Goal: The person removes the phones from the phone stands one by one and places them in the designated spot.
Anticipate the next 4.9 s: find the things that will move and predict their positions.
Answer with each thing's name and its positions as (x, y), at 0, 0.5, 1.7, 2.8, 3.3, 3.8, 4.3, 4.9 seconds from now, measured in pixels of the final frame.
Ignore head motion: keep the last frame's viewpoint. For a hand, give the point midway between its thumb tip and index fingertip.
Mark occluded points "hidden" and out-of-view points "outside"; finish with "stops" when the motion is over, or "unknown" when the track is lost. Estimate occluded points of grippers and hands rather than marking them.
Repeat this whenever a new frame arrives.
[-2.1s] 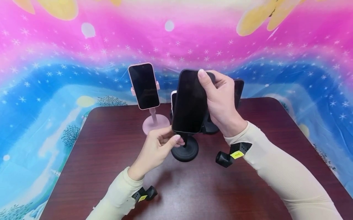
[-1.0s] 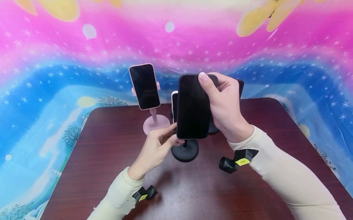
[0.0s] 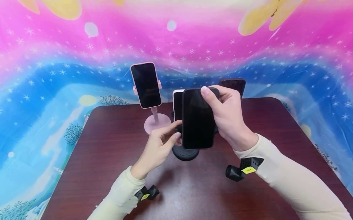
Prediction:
black phone: (199, 119) (201, 125) (210, 136) (212, 140) (212, 142) (212, 144) (212, 145) (216, 148)
black phone stand with round base: (185, 139) (184, 139) (183, 139) (163, 141) (153, 139) (145, 138) (139, 136) (133, 132)
left hand: (183, 128) (185, 128) (180, 126) (149, 128) (134, 128) (124, 126) (117, 124) (108, 117)
right hand: (202, 91) (204, 99) (213, 111) (214, 117) (214, 119) (214, 121) (214, 124) (218, 126)

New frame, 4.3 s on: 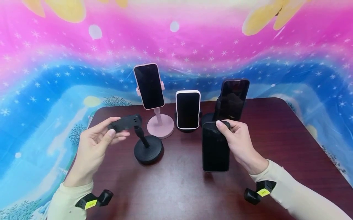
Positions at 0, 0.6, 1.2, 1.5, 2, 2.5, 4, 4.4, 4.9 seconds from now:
black phone: (216, 146) (220, 149) (227, 152) (231, 154) (239, 157) (241, 159) (260, 160) (265, 160) (271, 159)
black phone stand with round base: (142, 137) (136, 133) (129, 128) (128, 126) (123, 123) (123, 117) stops
left hand: (120, 125) (111, 118) (103, 113) (101, 109) (99, 105) (101, 100) stops
right hand: (218, 125) (222, 127) (228, 132) (231, 134) (238, 138) (241, 140) (258, 141) (264, 141) (270, 142)

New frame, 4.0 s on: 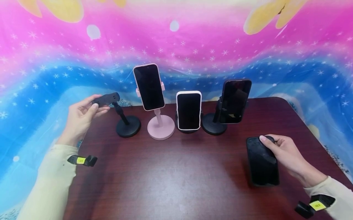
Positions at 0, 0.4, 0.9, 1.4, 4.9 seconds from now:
black phone: (263, 161) (268, 161) (274, 161) (280, 164) hidden
right hand: (260, 142) (266, 142) (272, 143) (278, 144) unknown

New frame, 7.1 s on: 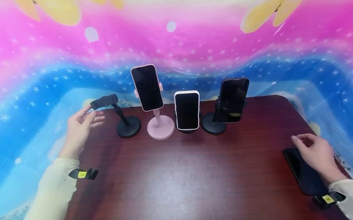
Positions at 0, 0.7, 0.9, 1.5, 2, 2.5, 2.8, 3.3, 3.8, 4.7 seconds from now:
left hand: (97, 106) (111, 121) (117, 124) (129, 127) (131, 125) (133, 121) (134, 118) (136, 114) (136, 110) (141, 97)
right hand: (298, 139) (270, 141) (260, 142) (233, 143) (216, 140) (200, 139) (186, 138) (168, 132) (162, 117) (159, 95)

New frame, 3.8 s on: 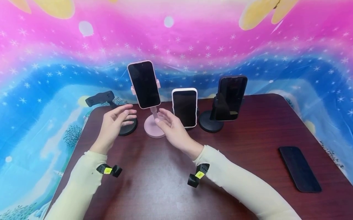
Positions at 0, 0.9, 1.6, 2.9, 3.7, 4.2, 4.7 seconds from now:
phone in pink case: (144, 84) (144, 84) (143, 84) (136, 93) (154, 110) (170, 116) (183, 120)
pink phone stand: (154, 113) (154, 113) (152, 114) (148, 125) (162, 142) (175, 146) (184, 149)
left hand: (133, 108) (138, 94) (140, 92) (132, 103) (148, 121) (163, 128) (175, 130)
right hand: (159, 115) (156, 92) (154, 91) (151, 102) (168, 121) (183, 128) (194, 131)

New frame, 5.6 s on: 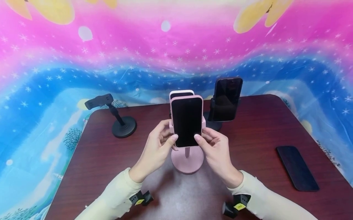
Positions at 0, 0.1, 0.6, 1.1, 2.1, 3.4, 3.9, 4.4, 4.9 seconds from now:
left hand: (180, 130) (180, 130) (180, 130) (179, 130) (180, 129) (178, 122) stops
right hand: (198, 133) (197, 133) (197, 133) (206, 121) (188, 104) (187, 104) (188, 104) (187, 102) (187, 97)

